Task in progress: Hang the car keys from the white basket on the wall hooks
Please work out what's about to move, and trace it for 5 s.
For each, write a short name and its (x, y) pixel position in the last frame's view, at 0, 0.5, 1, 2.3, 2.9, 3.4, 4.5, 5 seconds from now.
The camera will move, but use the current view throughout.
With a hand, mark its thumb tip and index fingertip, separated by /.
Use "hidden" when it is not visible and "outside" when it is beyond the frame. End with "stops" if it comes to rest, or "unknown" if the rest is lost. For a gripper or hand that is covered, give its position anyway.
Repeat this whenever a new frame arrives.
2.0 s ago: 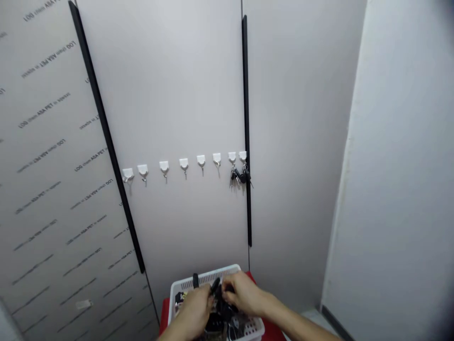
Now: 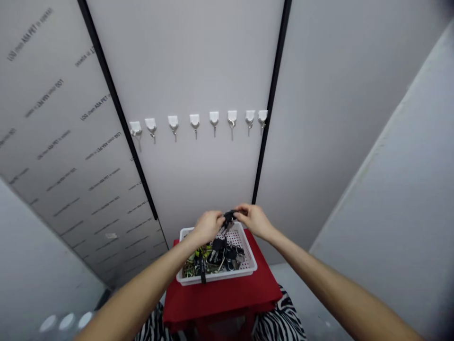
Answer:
black car fob with leather strap: (201, 232) (201, 232) (201, 232) (201, 232) (200, 231) (208, 225) (135, 165) (141, 171)
bunch of black-headed keys: (226, 221) (220, 243) hidden hidden hidden hidden hidden hidden
bunch of black-headed keys: (231, 216) (227, 242) hidden hidden hidden hidden hidden hidden
left hand: (223, 218)/(224, 224) (214, 245)/(219, 244) (195, 179)/(198, 196) (181, 229)/(180, 236) (185, 241)/(190, 238) (185, 245)/(190, 244) (131, 158)/(137, 161) (139, 166)/(143, 168)
right hand: (236, 214)/(233, 214) (232, 239)/(226, 241) (209, 179)/(216, 199) (202, 224)/(211, 236) (196, 232)/(201, 238) (201, 214)/(206, 220) (125, 135)/(128, 144) (135, 148)/(139, 157)

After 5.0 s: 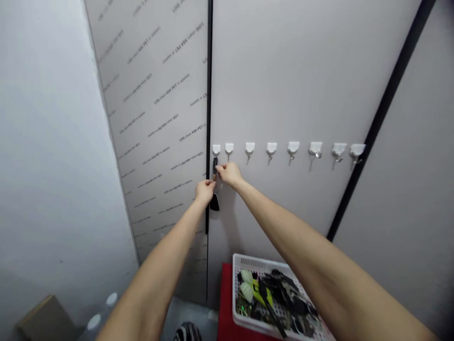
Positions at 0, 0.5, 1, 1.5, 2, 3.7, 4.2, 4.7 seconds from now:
lanyard keychain with green bow and yellow tag: (256, 293) (256, 293) (259, 291) (258, 292) (266, 294) hidden (224, 202) (224, 202)
left hand: (215, 182)/(216, 184) (207, 203)/(206, 196) (250, 279)/(251, 265) (248, 279)/(253, 280) (255, 283)/(261, 283) unknown
right hand: (217, 166)/(217, 174) (254, 251)/(252, 254) (257, 273)/(259, 282) (268, 285)/(270, 289) (282, 263)/(274, 260) (250, 185)/(246, 182) (301, 293)/(293, 287) (319, 325)/(306, 307)

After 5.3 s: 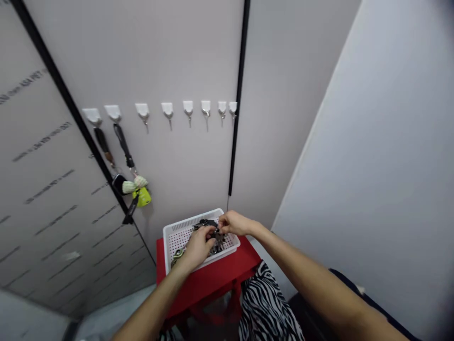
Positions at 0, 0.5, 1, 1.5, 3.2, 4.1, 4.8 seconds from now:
key bunch with silver clip: (216, 234) (209, 221) (189, 221) (177, 218) (153, 154) stops
left hand: (213, 241)/(217, 230) (214, 225)/(212, 216) (183, 214)/(187, 214) (178, 212)/(183, 206) unknown
right hand: (222, 232)/(221, 232) (208, 211)/(211, 213) (195, 216)/(193, 217) (171, 202)/(170, 206) (140, 134)/(142, 135) (209, 230)/(205, 230) (211, 236)/(210, 236)

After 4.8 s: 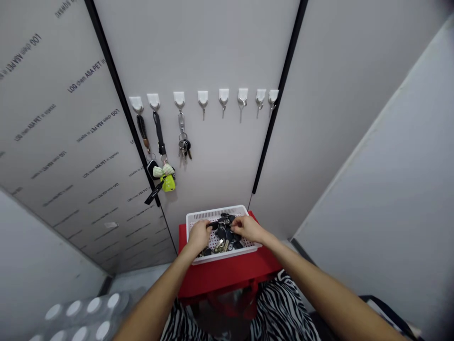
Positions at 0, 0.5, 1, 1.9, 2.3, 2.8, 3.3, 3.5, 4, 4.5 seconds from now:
bunch of black-headed keys: hidden hidden hidden hidden (213, 233) (204, 223) (204, 215) (206, 212) (202, 131) (202, 126)
left hand: (210, 228)/(213, 226) (207, 228)/(210, 225) (217, 226)/(218, 216) (213, 218)/(215, 215) (211, 237)/(214, 232) (206, 211)/(204, 210) (202, 201)/(200, 200) (193, 192)/(196, 196) (197, 137)/(195, 130) (199, 134)/(199, 122)
right hand: (234, 231)/(232, 231) (238, 221)/(236, 219) (231, 214)/(232, 212) (229, 208)/(229, 203) (231, 221)/(226, 220) (222, 229)/(210, 220) (208, 218)/(208, 219) (208, 208)/(211, 210) (202, 120)/(206, 123) (204, 109)/(203, 114)

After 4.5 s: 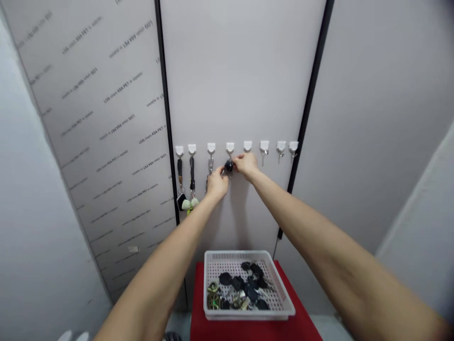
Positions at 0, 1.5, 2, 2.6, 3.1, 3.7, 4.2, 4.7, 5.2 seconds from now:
bunch of black and grey keys: (238, 283) (246, 259) (255, 165) (249, 167) stops
black-headed keys on large ring: hidden hidden (265, 282) (265, 282) (265, 282) (253, 280) (256, 271) (272, 210) (269, 161)
left hand: (226, 176)/(226, 166) (241, 246)/(242, 250) (249, 177)/(252, 164) (245, 182)/(247, 171) (239, 272)/(243, 262) (242, 285)/(246, 280) (249, 274)/(252, 267) (262, 218)/(261, 207) (269, 174)/(271, 161)
right hand: (231, 155)/(230, 159) (245, 250)/(242, 253) (254, 156)/(253, 160) (255, 157)/(252, 161) (259, 273)/(252, 273) (255, 278)/(248, 278) (254, 262)/(252, 264) (272, 199)/(271, 200) (273, 149)/(271, 151)

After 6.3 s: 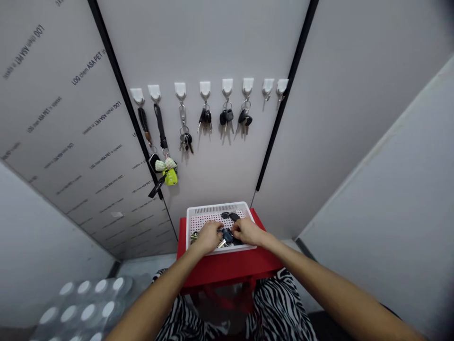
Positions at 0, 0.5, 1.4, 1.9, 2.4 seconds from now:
bunch of dark car keys: (227, 236) (228, 224) (235, 225) (257, 220) (260, 219)
left hand: (220, 233)/(224, 228) (231, 230)/(234, 226) (236, 216)/(232, 218) (250, 209)/(243, 210) (252, 209)/(249, 210)
right hand: (237, 234)/(234, 239) (233, 225)/(234, 228) (233, 231)/(229, 228) (245, 224)/(242, 219) (260, 204)/(259, 207)

